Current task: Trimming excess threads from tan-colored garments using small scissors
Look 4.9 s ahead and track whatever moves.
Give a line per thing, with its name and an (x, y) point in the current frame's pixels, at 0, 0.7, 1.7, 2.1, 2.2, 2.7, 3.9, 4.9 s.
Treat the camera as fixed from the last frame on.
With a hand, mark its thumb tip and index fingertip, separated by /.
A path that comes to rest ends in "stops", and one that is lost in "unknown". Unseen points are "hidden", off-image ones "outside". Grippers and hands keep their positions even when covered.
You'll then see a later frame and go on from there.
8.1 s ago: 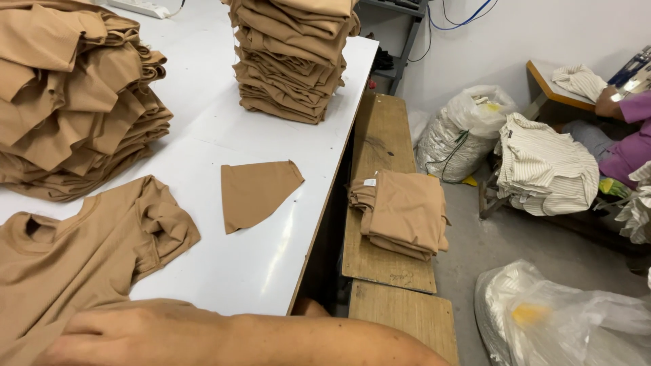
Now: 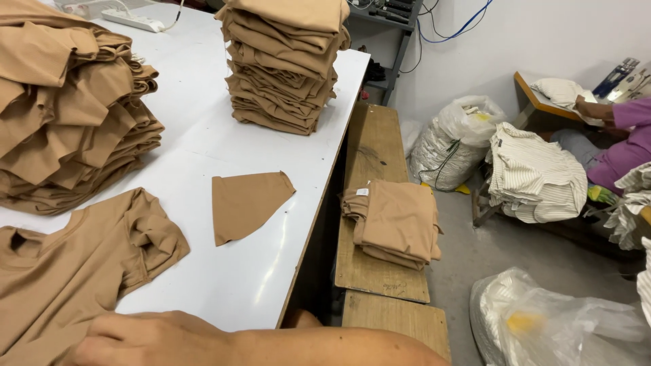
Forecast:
crumpled tan shirt with black label: (56, 348) outside outside outside outside outside outside outside
right hand: (117, 354)/(79, 356) (143, 327)/(123, 318) (129, 325)/(133, 331) (189, 317)/(181, 313) (175, 347)/(159, 332) outside outside outside/(158, 355)

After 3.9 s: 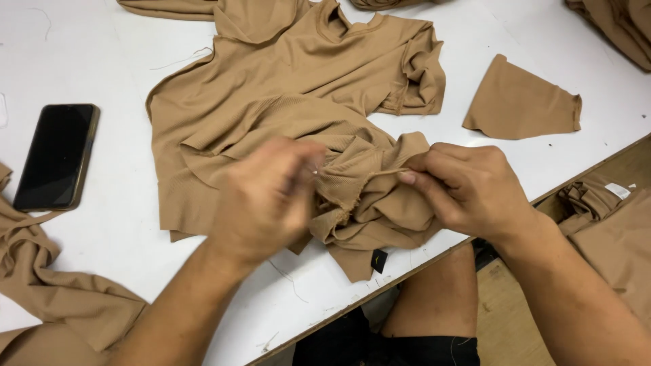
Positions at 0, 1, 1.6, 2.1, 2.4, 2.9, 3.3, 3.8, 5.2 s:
crumpled tan shirt with black label: (336, 173) (331, 176) (323, 178) (316, 183) (316, 188) (326, 184) (325, 179) (321, 182) (330, 180)
blue-handled thread snips: hidden hidden hidden hidden hidden (247, 166) (223, 149) (214, 147) (161, 133)
left hand: (304, 175)/(322, 152) (313, 163)/(284, 190) (283, 151)/(268, 173) (301, 161)/(271, 193) (282, 155)/(263, 180) (271, 137)/(256, 153) (274, 135)/(238, 155) (262, 130)/(232, 153) (201, 113)/(191, 132)
right hand: (400, 173)/(407, 171) (385, 181)/(396, 170) (411, 198)/(414, 195) (329, 188)/(342, 173) (377, 182)/(387, 183) (380, 198)/(387, 169) (418, 177)/(413, 164) (406, 188)/(413, 183) (424, 188)/(453, 193)

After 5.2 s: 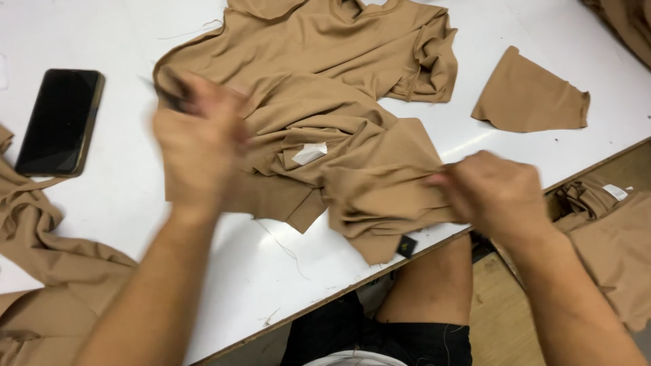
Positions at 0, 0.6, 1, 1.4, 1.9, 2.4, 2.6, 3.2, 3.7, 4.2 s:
crumpled tan shirt with black label: (341, 163) (349, 158) (340, 154) (341, 161) (343, 159) (313, 151) (318, 156) (316, 162) (315, 158) (321, 156)
blue-handled thread snips: (178, 100) (336, 178) (212, 116) (241, 154) (274, 196) (303, 235) (270, 189) (249, 182) (250, 193) (249, 195)
left hand: (219, 82)/(208, 102) (344, 187)/(341, 165) (243, 133)/(240, 110) (334, 249)/(348, 255) outside/(410, 361) (333, 224)/(310, 209) (292, 181)/(280, 166) (270, 161)/(272, 172) (268, 171)/(273, 174) (273, 173)/(272, 175)
right hand: (435, 175)/(463, 182) (440, 196)/(430, 173) (499, 169)/(479, 138) (449, 195)/(462, 163) (447, 234)/(437, 229) (323, 189)/(315, 166) (347, 173)/(342, 157) (356, 177)/(357, 178) (358, 172)/(367, 156) (358, 182)/(360, 180)

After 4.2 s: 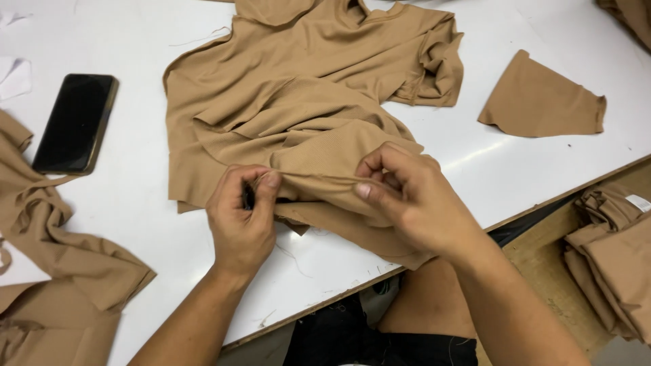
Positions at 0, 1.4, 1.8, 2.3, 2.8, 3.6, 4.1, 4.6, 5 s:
blue-handled thread snips: (248, 196) (345, 193) (346, 194) (346, 191) (350, 188) (352, 199) (350, 199) (353, 196) (350, 193)
left hand: (272, 175)/(272, 177) (356, 196)/(347, 161) (357, 198)/(349, 161) (355, 196)/(347, 161) (354, 197)/(346, 162) (364, 203)/(355, 166) (361, 204)/(355, 168) (361, 204)/(353, 167) (357, 201)/(348, 165)
right hand: (359, 185)/(360, 183) (368, 167)/(358, 163) (367, 168)/(357, 164) (365, 169)/(358, 167) (363, 173)/(353, 173) (371, 167)/(368, 178) (370, 167)/(367, 178) (368, 169)/(365, 181) (368, 188)/(360, 174)

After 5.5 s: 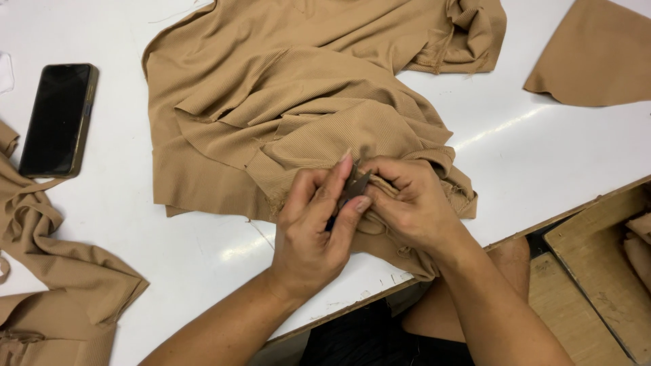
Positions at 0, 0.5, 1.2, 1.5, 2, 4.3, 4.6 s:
crumpled tan shirt with black label: (320, 142) (319, 143) (319, 137) (323, 137) (329, 133) hidden (382, 105)
blue-handled thread snips: (348, 193) (338, 191) (329, 184) (277, 175) (324, 175) hidden hidden
left hand: (357, 199)/(340, 157) (346, 203)/(335, 160) (329, 189)/(332, 155) (298, 178)/(295, 142) (344, 170)/(340, 170) unknown
right hand: (358, 185)/(352, 188) (366, 185)/(362, 180) (356, 178)/(358, 178) (368, 167)/(364, 170) (366, 164)/(362, 168) unknown

